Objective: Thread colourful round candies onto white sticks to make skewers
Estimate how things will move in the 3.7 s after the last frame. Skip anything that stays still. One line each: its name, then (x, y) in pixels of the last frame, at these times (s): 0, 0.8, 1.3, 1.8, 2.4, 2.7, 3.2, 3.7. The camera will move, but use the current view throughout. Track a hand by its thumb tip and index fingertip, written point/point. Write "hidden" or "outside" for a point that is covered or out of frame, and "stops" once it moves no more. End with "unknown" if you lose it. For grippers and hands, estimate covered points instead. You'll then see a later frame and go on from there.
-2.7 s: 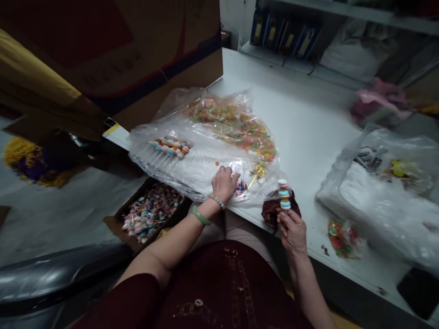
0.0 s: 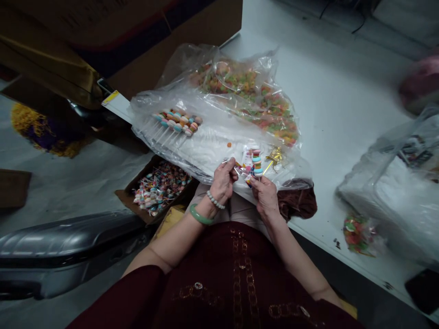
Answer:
colourful candy skewer: (257, 164) (260, 160) (252, 173) (249, 174) (248, 177) (251, 174) (249, 176) (260, 155)
small clear printed wrapper: (241, 172) (239, 164) (230, 157) (226, 156) (225, 159) (226, 160) (226, 160) (239, 168)
left hand: (236, 155)/(235, 166) (232, 159)/(235, 161) (220, 155)/(227, 156) (219, 153)/(222, 152) (221, 154)/(223, 156) (224, 156)/(225, 156) (224, 153)/(225, 156) (230, 158)/(232, 160)
right hand: (250, 178)/(250, 178) (263, 176)/(261, 180) (261, 190)/(258, 186) (263, 194)/(258, 188) (259, 191)/(257, 192) (261, 191)/(258, 189) (260, 191)/(258, 190) (262, 177)/(266, 180)

